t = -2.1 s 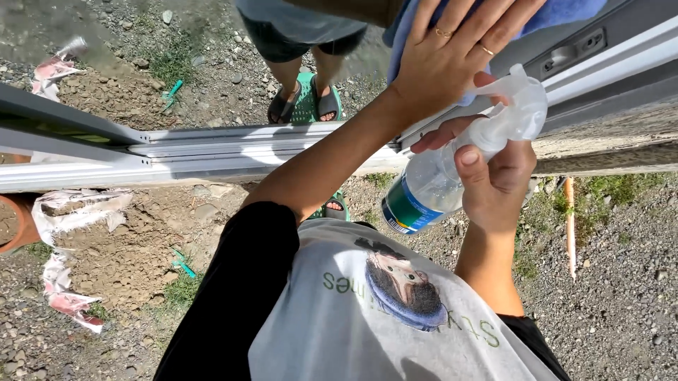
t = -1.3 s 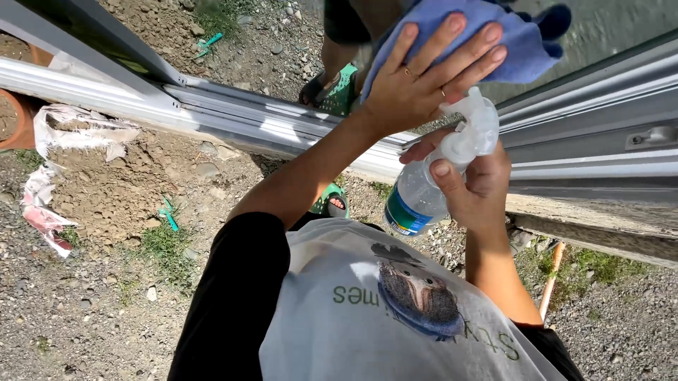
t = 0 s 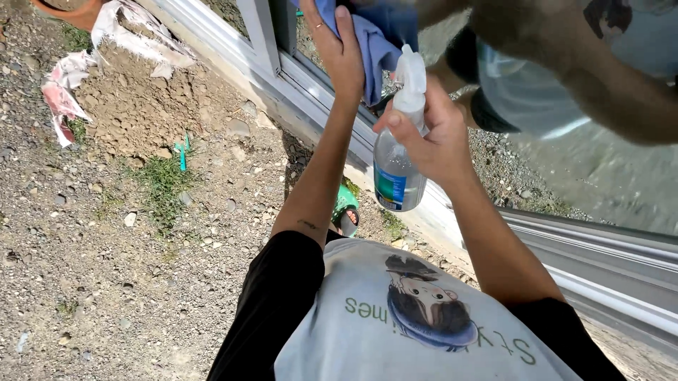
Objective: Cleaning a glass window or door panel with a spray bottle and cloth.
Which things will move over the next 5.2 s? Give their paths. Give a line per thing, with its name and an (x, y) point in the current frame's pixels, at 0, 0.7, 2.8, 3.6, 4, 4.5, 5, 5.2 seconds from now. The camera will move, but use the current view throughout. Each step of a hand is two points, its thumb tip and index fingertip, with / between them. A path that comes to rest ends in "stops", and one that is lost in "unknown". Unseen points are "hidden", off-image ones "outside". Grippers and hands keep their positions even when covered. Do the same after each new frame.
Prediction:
blue cleaning cloth: (366, 42) (319, 18) (400, 2) (476, 11) (361, 38) (316, 43) (333, 54) (311, 74)
clear spray bottle: (403, 143) (410, 151) (417, 158) (416, 156) (400, 158) (410, 168) (406, 177) (407, 181)
left hand: (340, 11)/outside (307, 8)/outside outside (450, 58)/(474, 15) (365, 25)/outside (305, 29)/(279, 11) (300, 21)/outside (289, 52)/(268, 41)
right hand: (389, 115)/(395, 78) (399, 122)/(417, 72) (411, 139)/(424, 78) (412, 140)/(427, 84) (392, 142)/(406, 80) (399, 151)/(411, 93) (396, 160)/(401, 101) (397, 160)/(400, 104)

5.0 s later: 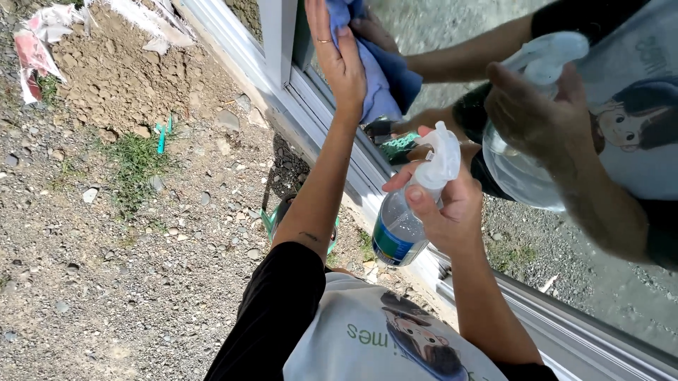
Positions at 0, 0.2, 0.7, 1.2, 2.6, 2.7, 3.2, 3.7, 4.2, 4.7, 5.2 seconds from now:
blue cleaning cloth: (366, 69) (335, 82) (381, 68) (368, 91) (352, 83) (348, 81) (329, 47) (366, 74) (354, 75) (342, 48) (353, 45)
clear spray bottle: (413, 206) (412, 210) (417, 199) (412, 186) (374, 169) (372, 163) (385, 163) (373, 151) (376, 147) (383, 146) (384, 148)
left hand: (343, 29)/outside (320, 55)/(303, 39) (364, 47)/(349, 13) (353, 77)/(335, 59) (352, 96)/(339, 78) (338, 73)/(324, 55) (323, 29)/(309, 7) (355, 64)/(341, 42) (336, 53)/(322, 42) (327, 23)/(314, 6) (345, 29)/(339, 7)
right hand: (410, 187)/(425, 132) (410, 188)/(423, 135) (414, 180)/(428, 128) (407, 165)/(418, 122) (357, 142)/(363, 111) (356, 138)/(362, 109) (377, 140)/(388, 112) (367, 126)/(380, 98) (373, 120)/(386, 96) (380, 120)/(398, 94) (383, 122)/(402, 95)

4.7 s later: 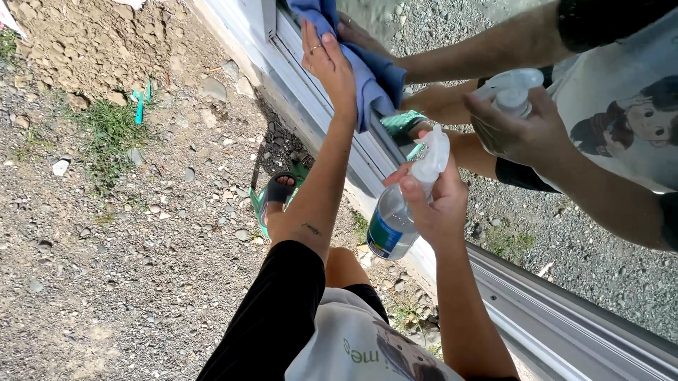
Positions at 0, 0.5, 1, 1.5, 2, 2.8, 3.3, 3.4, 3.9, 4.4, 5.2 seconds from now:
blue cleaning cloth: (350, 64) (363, 65) (400, 74) (412, 108) (456, 78) (474, 157) (515, 185) (474, 183) (511, 201) (559, 227) (590, 210)
clear spray bottle: (406, 201) (406, 203) (414, 204) (413, 205) (431, 218) (467, 245) (492, 265) (492, 269) (504, 265) (513, 264) (527, 257)
left hand: (332, 37)/(315, 16) (354, 48)/(346, 23) (390, 72)/(397, 50) (413, 131)/(416, 101) (444, 107)/(455, 73) (467, 157)/(496, 165) (500, 180)/(528, 187) (482, 194)/(509, 204) (515, 214)/(548, 221) (548, 245)/(582, 236) (568, 203)/(609, 225)
right hand: (403, 177)/(420, 137) (406, 180)/(425, 139) (418, 181)/(440, 142) (411, 185)/(432, 145) (432, 198)/(456, 157) (474, 221)/(494, 197) (502, 246)/(526, 227) (504, 248)/(528, 229) (519, 249)/(543, 233) (529, 252)/(553, 239) (555, 246)/(591, 242)

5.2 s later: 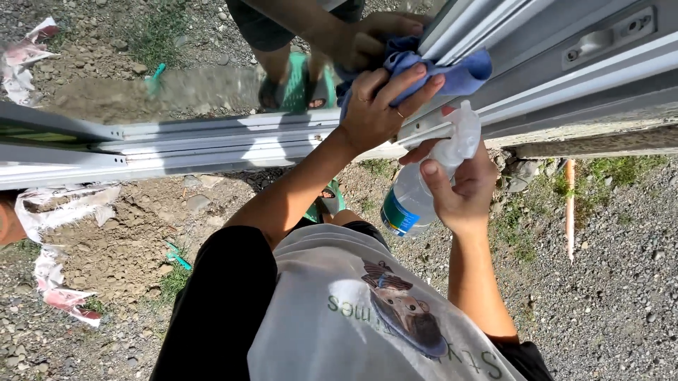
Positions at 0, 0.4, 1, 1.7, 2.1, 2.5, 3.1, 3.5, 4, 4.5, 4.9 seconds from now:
blue cleaning cloth: (424, 79) (439, 75) (467, 57) (419, 99) (451, 92) (475, 110) (427, 142) (421, 147) (416, 149) (452, 149) (427, 152)
clear spray bottle: (422, 182) (425, 183) (430, 185) (429, 191) (432, 191) (451, 198) (495, 212) (513, 213) (480, 214) (474, 212) (462, 203)
left hand: (411, 88)/(444, 79) (428, 86)/(451, 73) (449, 79)/(468, 42) (408, 117)/(423, 93) (438, 112)/(452, 87) (449, 130)/(473, 117) (434, 158)/(454, 148) (429, 159)/(450, 151) (425, 165)/(442, 150) (448, 161)/(467, 139) (425, 158)/(436, 142)
right hand: (423, 158)/(445, 112) (429, 162)/(453, 113) (440, 167)/(466, 118) (426, 167)/(442, 128) (430, 164)/(444, 136) (450, 173)/(462, 152) (502, 190)/(511, 172) (519, 191)/(525, 174) (471, 187)/(482, 171) (463, 186)/(470, 169) (445, 183)/(449, 159)

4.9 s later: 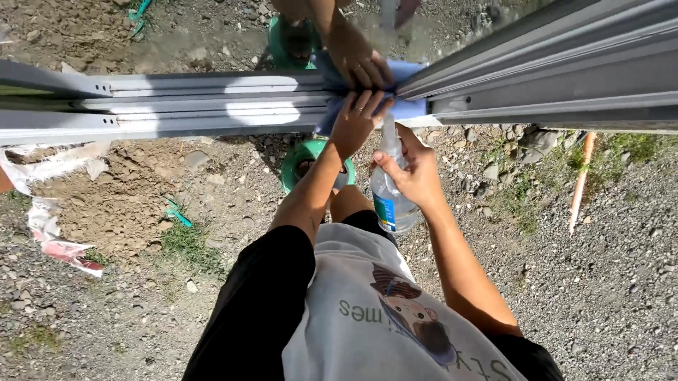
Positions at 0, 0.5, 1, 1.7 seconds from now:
blue cleaning cloth: (376, 108) (289, 113) (270, 112) (123, 168)
clear spray bottle: (393, 178) (353, 179) (321, 186) (249, 198)
left hand: (374, 116)/(387, 96) (291, 124)/(277, 107) (274, 128)/(259, 131) (120, 161)/(126, 167)
right hand: (375, 152)/(386, 122) (327, 162)/(330, 122) (288, 179)/(280, 147) (213, 204)/(199, 168)

